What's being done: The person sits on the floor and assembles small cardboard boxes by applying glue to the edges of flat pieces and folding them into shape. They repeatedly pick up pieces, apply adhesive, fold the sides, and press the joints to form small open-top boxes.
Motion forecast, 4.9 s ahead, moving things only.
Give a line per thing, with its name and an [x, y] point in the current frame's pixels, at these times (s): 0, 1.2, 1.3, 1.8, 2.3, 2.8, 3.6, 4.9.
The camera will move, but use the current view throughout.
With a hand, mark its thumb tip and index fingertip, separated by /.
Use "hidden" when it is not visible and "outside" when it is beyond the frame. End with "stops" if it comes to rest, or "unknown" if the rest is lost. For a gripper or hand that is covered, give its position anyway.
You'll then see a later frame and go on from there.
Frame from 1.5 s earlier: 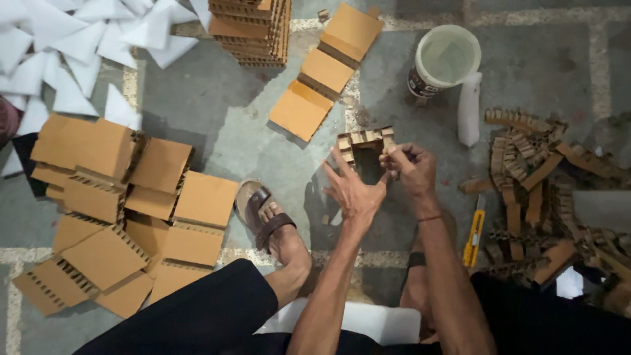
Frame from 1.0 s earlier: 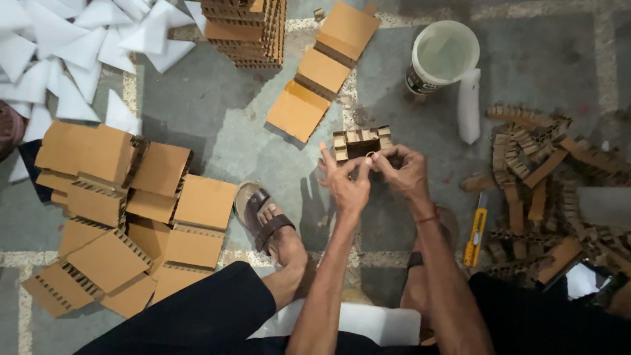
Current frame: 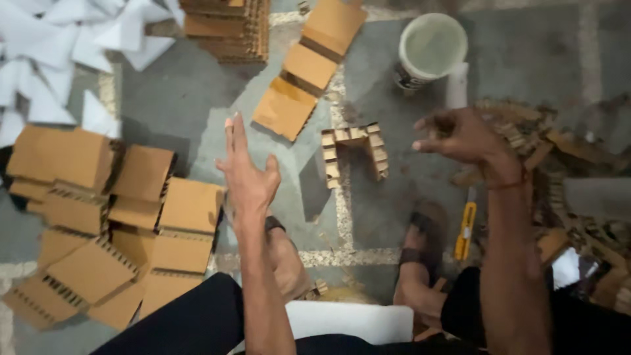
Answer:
folded honeycomb cardboard piece: [354, 151] [354, 151] [354, 151] [354, 151] [354, 151] [354, 151] [365, 143] [371, 140]
thin rubber band: hidden hidden [397, 161] [375, 154] [351, 163] [359, 164] [364, 170] hidden
left hand: [270, 160]/[235, 119] [376, 147]/[375, 133] [395, 158]/[381, 140] [346, 164]/[358, 159] [304, 162]/[303, 130] [329, 168]/[324, 150] [351, 225]/[350, 205] [382, 141]/[311, 108]
right hand: [420, 147]/[423, 130] [421, 173]/[426, 171] [415, 162]/[421, 165] [424, 141]/[420, 136] [387, 154]/[386, 109] [381, 152]/[385, 125] [381, 150]/[388, 132] [396, 204]/[388, 187]

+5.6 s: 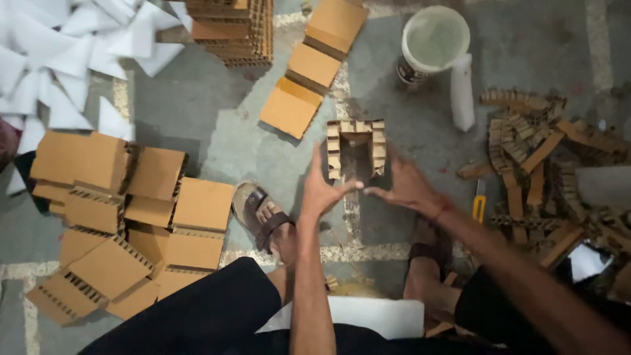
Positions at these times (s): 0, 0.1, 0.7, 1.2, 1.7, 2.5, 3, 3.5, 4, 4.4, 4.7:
folded honeycomb cardboard piece: [356, 148] [350, 149] [354, 158] [358, 138] [352, 153] [368, 183] hidden hidden hidden hidden hidden
three-panel honeycomb cardboard piece: [314, 65] [314, 65] [314, 65] [314, 65] [314, 65] [314, 65] [320, 71] [334, 49] [328, 112] [352, 157] [365, 159]
left hand: [358, 180]/[316, 140] [351, 176]/[324, 144] [349, 159]/[334, 152] [357, 149]/[338, 144] [352, 155]/[338, 152] [310, 145]/[286, 144] [298, 123]/[264, 110] [285, 96]/[285, 72] [268, 108]/[256, 75] [321, 143]/[303, 135] [335, 155]/[318, 125]
right hand: [368, 187]/[389, 140] [356, 179]/[377, 139] [368, 164]/[396, 123] [371, 166]/[399, 124] [381, 165]/[399, 139] [390, 161]/[397, 155] [403, 38]/[411, 14] [386, 142]/[393, 100] [387, 145]/[389, 117] [377, 139]/[394, 132] [386, 144]/[401, 132]

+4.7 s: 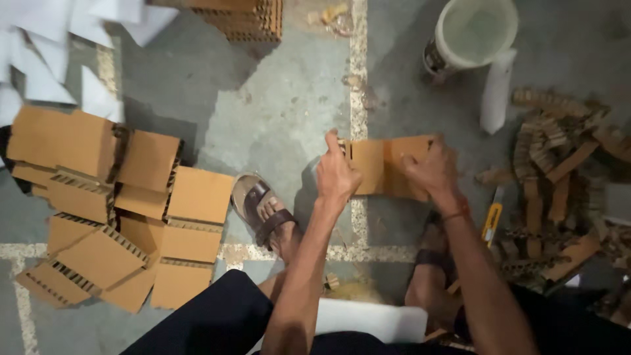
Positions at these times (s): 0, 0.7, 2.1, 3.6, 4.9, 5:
three-panel honeycomb cardboard piece: [380, 167] [383, 143] [395, 145] [408, 154] [404, 149] [403, 151]
left hand: [349, 166]/[332, 132] [367, 149]/[353, 134] [399, 164]/[353, 145] [420, 171]/[360, 141] [416, 162]/[351, 132] [415, 162]/[351, 131]
right hand: [406, 156]/[423, 143] [396, 147]/[427, 127] [395, 171]/[416, 155] [507, 143]/[485, 125] [442, 139]/[439, 138] [428, 140]/[425, 140]

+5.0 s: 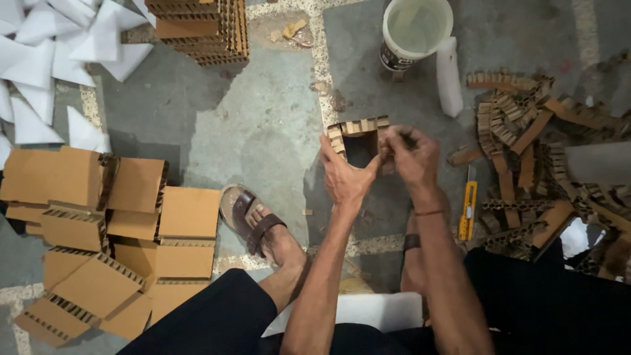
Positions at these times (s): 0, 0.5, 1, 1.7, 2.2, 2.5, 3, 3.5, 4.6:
thin red rubber band: hidden [381, 132] [379, 140] [355, 145] [359, 153] [352, 156] [330, 160] [346, 148] [356, 165]
left hand: [382, 154]/[319, 134] [377, 158]/[315, 135] [375, 148]/[372, 138] [348, 144]/[349, 142] [359, 160]/[353, 164] [324, 145]/[322, 144] [285, 158]/[276, 125] [304, 152]/[306, 115] [339, 191]/[327, 172]
right hand: [392, 133]/[389, 134] [383, 134]/[382, 133] [382, 136]/[384, 134] [399, 130]/[396, 126] [371, 139]/[366, 143] [376, 140]/[373, 142] [372, 138]/[371, 119] [383, 145]/[396, 96] [377, 157]/[386, 146]

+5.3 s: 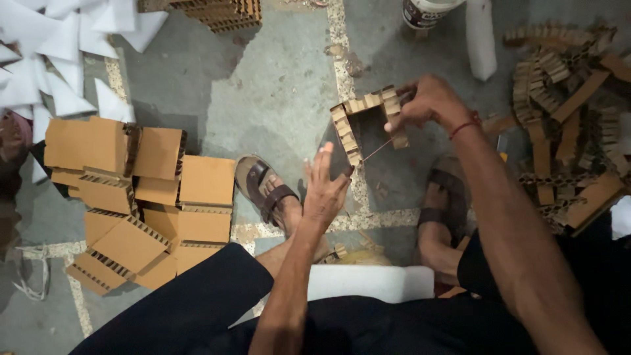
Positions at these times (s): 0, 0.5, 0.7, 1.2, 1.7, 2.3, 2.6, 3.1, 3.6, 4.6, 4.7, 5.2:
three-panel honeycomb cardboard piece: [369, 120] [363, 122] [364, 119] [384, 105] [378, 98] [360, 106] [342, 121] [329, 118] [325, 81] [308, 49] [307, 44] [321, 84]
thin red rubber band: [376, 151] [368, 152] [369, 148] hidden hidden hidden hidden [352, 115] [363, 114] [357, 107] [357, 107] hidden
left hand: [347, 183]/[345, 176] [359, 209]/[360, 200] [336, 165]/[305, 147] [390, 110]/[311, 76] [391, 105]/[314, 71] [384, 112]/[308, 78] [355, 161]/[301, 125] [328, 128]/[317, 118] [336, 125]/[327, 105] [334, 114]/[329, 109] [335, 115]/[329, 110] [332, 120]/[329, 118]
right hand: [390, 124]/[401, 99] [380, 125]/[403, 107] [379, 125]/[387, 93] [389, 126]/[388, 105] [395, 113]/[399, 110] [400, 117]/[405, 110] [370, 146]/[381, 121] [383, 108]/[399, 101] [373, 115]/[392, 72] [369, 102]/[388, 59] [366, 101]/[389, 59] [368, 118]/[384, 70]

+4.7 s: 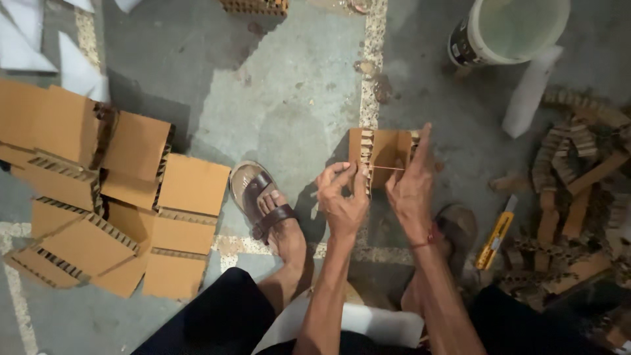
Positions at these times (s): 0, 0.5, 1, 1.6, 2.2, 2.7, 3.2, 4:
three-panel honeycomb cardboard piece: [385, 157] [377, 164] [361, 142] hidden hidden hidden hidden hidden
three-panel honeycomb cardboard piece: [182, 234] [182, 234] [182, 234] [182, 234] [182, 234] [204, 235] [264, 181] [328, 165]
left hand: [362, 171]/[355, 163] [356, 174]/[351, 168] [310, 147]/[311, 146] [310, 157]/[307, 154] [276, 185]/[264, 180] [110, 291]/[100, 256] [206, 199]/[183, 190] [291, 182]/[243, 181]
right hand: [396, 160]/[431, 125] [390, 171]/[420, 130] [377, 156]/[398, 130] unknown

